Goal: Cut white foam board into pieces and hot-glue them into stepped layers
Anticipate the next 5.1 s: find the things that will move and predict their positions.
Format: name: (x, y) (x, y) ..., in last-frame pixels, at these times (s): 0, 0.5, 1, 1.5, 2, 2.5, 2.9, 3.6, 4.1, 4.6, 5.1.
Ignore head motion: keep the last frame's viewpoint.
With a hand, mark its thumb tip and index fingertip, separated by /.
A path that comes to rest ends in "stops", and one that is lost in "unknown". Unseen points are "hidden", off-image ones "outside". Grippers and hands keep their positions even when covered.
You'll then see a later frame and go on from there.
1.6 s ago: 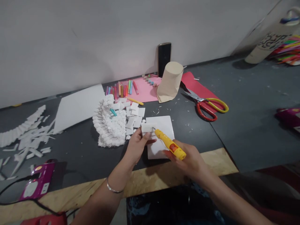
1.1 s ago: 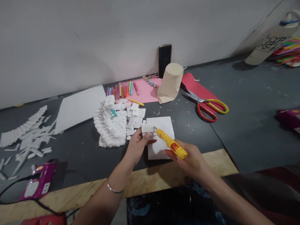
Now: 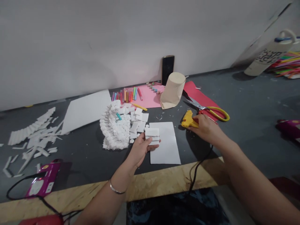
small white foam rectangle: hidden hidden (140, 104) (162, 119) (159, 127) stops
right hand: (187, 126)/(192, 120) (153, 111)/(148, 112) (143, 111)/(142, 106) (166, 122)/(165, 126) (164, 125)/(164, 127) (162, 127)/(163, 128) stops

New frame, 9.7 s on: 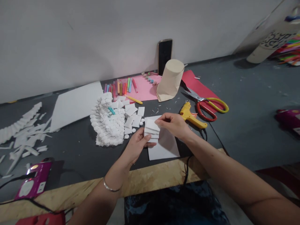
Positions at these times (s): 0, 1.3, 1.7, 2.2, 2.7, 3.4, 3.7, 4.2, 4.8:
yellow hot glue gun: (191, 116) (191, 116) (191, 116) (191, 116) (187, 115) (171, 126) (160, 138) stops
stepped white foam stack: (151, 135) (150, 133) (150, 134) (149, 138) (146, 133) (145, 132) (139, 131) stops
small white foam rectangle: (152, 124) (151, 123) (150, 124) (148, 127) (144, 124) (143, 124) (136, 125) stops
left hand: (153, 134)/(153, 129) (153, 133)/(152, 128) (151, 132)/(151, 127) (148, 130)/(149, 130) (146, 129)/(147, 128) (146, 130)/(145, 128) (146, 130)/(144, 129) (147, 130)/(146, 128) (147, 129)/(146, 127)
right hand: (156, 122)/(159, 124) (158, 115)/(158, 123) (154, 125)/(159, 131) (155, 126)/(156, 131) (190, 125)/(189, 114) (166, 134)/(170, 137) (155, 144)/(163, 147) (155, 144)/(164, 146) (157, 142)/(165, 146)

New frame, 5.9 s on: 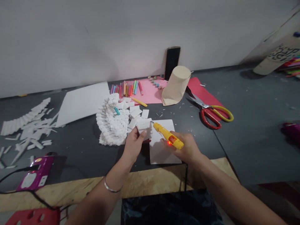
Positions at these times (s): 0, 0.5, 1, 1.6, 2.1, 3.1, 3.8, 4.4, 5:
yellow hot glue gun: (168, 136) (167, 136) (167, 136) (166, 137) (167, 135) (189, 128) (191, 117) stops
stepped white foam stack: (144, 130) (144, 130) (144, 130) (144, 130) (144, 129) (153, 139) (154, 139) stops
small white foam rectangle: (144, 124) (143, 124) (144, 124) (144, 124) (144, 123) (152, 131) (154, 132) (153, 128) hidden
small white foam rectangle: hidden hidden hidden hidden (135, 111) (135, 111) (143, 113) (165, 117) (160, 125)
left hand: (148, 130)/(146, 126) (148, 130)/(146, 126) (149, 130)/(147, 127) (148, 130)/(147, 127) (147, 129)/(146, 125) (156, 137)/(155, 134) (157, 139)/(156, 133) (155, 135)/(155, 131) (157, 136)/(156, 132)
right hand: (163, 140)/(170, 145) (162, 142)/(170, 146) (162, 141)/(170, 145) (163, 143)/(170, 146) (163, 140)/(171, 144) (187, 122)/(187, 116) (147, 113)/(144, 110) (170, 119)/(170, 117) (166, 125)/(166, 123)

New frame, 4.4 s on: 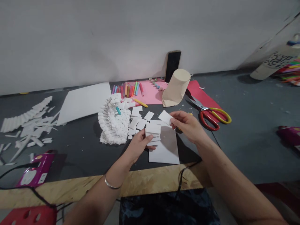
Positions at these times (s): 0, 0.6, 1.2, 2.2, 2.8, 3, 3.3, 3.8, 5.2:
small white foam rectangle: (165, 117) (160, 125) (158, 127) stops
right hand: (170, 119)/(170, 117) (166, 124)/(166, 123) (163, 125)/(165, 126) stops

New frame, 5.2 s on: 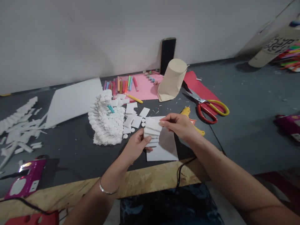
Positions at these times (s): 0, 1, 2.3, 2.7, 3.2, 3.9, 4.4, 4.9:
small white foam rectangle: (154, 124) (154, 125) (154, 125) (154, 124) (154, 124) (153, 125) (153, 123) (149, 120)
left hand: (154, 136)/(154, 133) (154, 136)/(154, 132) (153, 136)/(153, 131) (153, 136)/(153, 132) (154, 136)/(154, 132) (153, 136)/(153, 132) (152, 134)/(152, 131) (150, 131)/(150, 127)
right hand: (159, 122)/(161, 124) (160, 123)/(162, 124) (160, 123)/(162, 124) (160, 123)/(162, 124) (159, 123)/(162, 124) (159, 123)/(162, 124) (162, 117)/(161, 119) (155, 131)/(156, 130)

